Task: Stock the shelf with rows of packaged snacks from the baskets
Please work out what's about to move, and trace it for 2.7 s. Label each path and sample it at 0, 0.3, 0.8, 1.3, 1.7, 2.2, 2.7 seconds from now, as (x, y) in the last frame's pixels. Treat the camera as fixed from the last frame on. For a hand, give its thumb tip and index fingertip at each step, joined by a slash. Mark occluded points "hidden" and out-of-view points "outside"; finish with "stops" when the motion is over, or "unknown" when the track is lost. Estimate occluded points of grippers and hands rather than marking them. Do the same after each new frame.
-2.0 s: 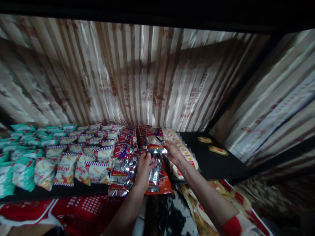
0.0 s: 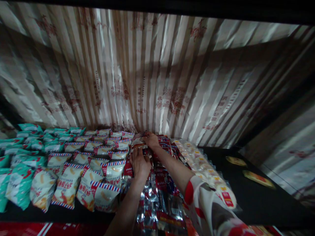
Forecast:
red and silver foil snack packet: (171, 199) (171, 199) (171, 199) (171, 199) (171, 199) (172, 201) (187, 206)
left hand: (144, 156)/(142, 149) (144, 155)/(141, 147) (143, 157)/(140, 150) (166, 179)/(166, 169) (189, 217)/(178, 194) (188, 232)/(181, 203) (187, 229)/(187, 209)
right hand: (144, 138)/(145, 136) (144, 137)/(144, 135) (145, 138)/(145, 138) (171, 153)/(172, 153) (169, 166)/(175, 163) (180, 181)/(177, 175) (195, 187)/(194, 194)

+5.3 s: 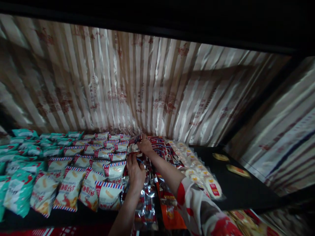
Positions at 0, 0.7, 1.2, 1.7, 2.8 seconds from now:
red and silver foil snack packet: (136, 144) (141, 148) (142, 149) (143, 151) (146, 152)
left hand: (139, 165)/(137, 154) (142, 165)/(140, 155) (143, 165)/(141, 160) (145, 168)/(139, 161) (144, 166)/(139, 162)
right hand: (140, 143)/(144, 136) (132, 145)/(131, 141) (133, 149)/(132, 145) (132, 152)/(131, 146) (135, 147)/(134, 142)

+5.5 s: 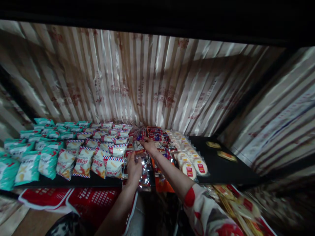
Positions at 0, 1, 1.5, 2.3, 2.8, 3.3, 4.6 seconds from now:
red and silver foil snack packet: (157, 136) (157, 136) (163, 141) (166, 142) (146, 141) (136, 142) (136, 137)
left hand: (139, 158)/(135, 152) (138, 161)/(136, 154) (158, 165)/(159, 158) (163, 166)/(163, 159) (147, 163)/(145, 151) (137, 165)/(136, 154) (136, 154)/(133, 146)
right hand: (140, 141)/(140, 140) (138, 146)/(137, 141) (162, 146)/(166, 143) (166, 144)/(165, 142) (148, 142)/(147, 140) (139, 144)/(143, 136) (138, 137)/(140, 133)

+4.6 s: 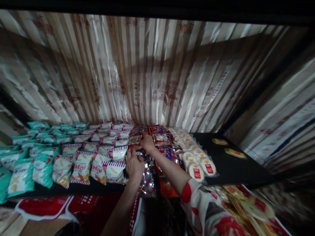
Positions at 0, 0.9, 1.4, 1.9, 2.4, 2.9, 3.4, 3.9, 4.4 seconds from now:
red and silver foil snack packet: (168, 159) (168, 159) (168, 159) (168, 159) (173, 167) (176, 170) (184, 160) (148, 147) (136, 137)
left hand: (137, 157)/(134, 148) (140, 144)/(138, 138) (138, 143)/(137, 137) (157, 159)/(158, 153) (176, 193)/(172, 178) (174, 193)/(175, 183) (178, 179)/(165, 164) (145, 162)/(141, 153) (139, 158)/(135, 146)
right hand: (139, 137)/(141, 132) (141, 131)/(142, 129) (139, 130)/(141, 127) (162, 141)/(161, 138) (172, 161)/(175, 153) (178, 162)/(179, 151) (182, 155)/(181, 149) (152, 139)/(149, 138) (140, 132)/(139, 128)

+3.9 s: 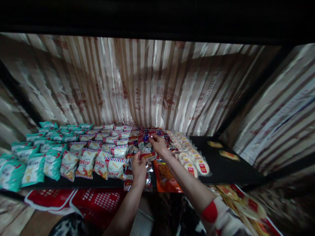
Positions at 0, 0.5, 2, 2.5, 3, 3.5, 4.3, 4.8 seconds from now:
red and silver foil snack packet: (146, 144) (135, 136) (136, 138) (136, 138) (136, 138) hidden hidden hidden
red and silver foil snack packet: hidden hidden (159, 146) (159, 145) (160, 139) (148, 134) (135, 140) (136, 140)
left hand: (143, 158)/(140, 151) (138, 155)/(134, 145) (162, 160)/(164, 154) (163, 154)/(163, 150) (163, 155)/(164, 149) (152, 156)/(150, 145) (136, 164)/(133, 152) (136, 161)/(134, 151)
right hand: (149, 138)/(147, 138) (140, 132)/(139, 129) (165, 141)/(164, 139) (162, 140)/(164, 135) (164, 137)/(163, 136) unknown

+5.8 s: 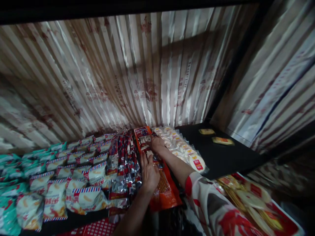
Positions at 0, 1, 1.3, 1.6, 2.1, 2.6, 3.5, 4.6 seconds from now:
red and silver foil snack packet: (145, 139) hidden hidden (124, 138) (115, 156) (115, 158) (113, 162) (113, 170)
red and silver foil snack packet: hidden hidden hidden hidden (134, 158) (134, 158) (134, 158) (148, 155)
left hand: (153, 167)/(151, 155) (153, 165)/(149, 153) (149, 165)/(141, 149) (127, 165)/(118, 152) (110, 183)/(109, 169) (113, 181)/(104, 171) (113, 195)/(105, 178) (130, 200)/(123, 183)

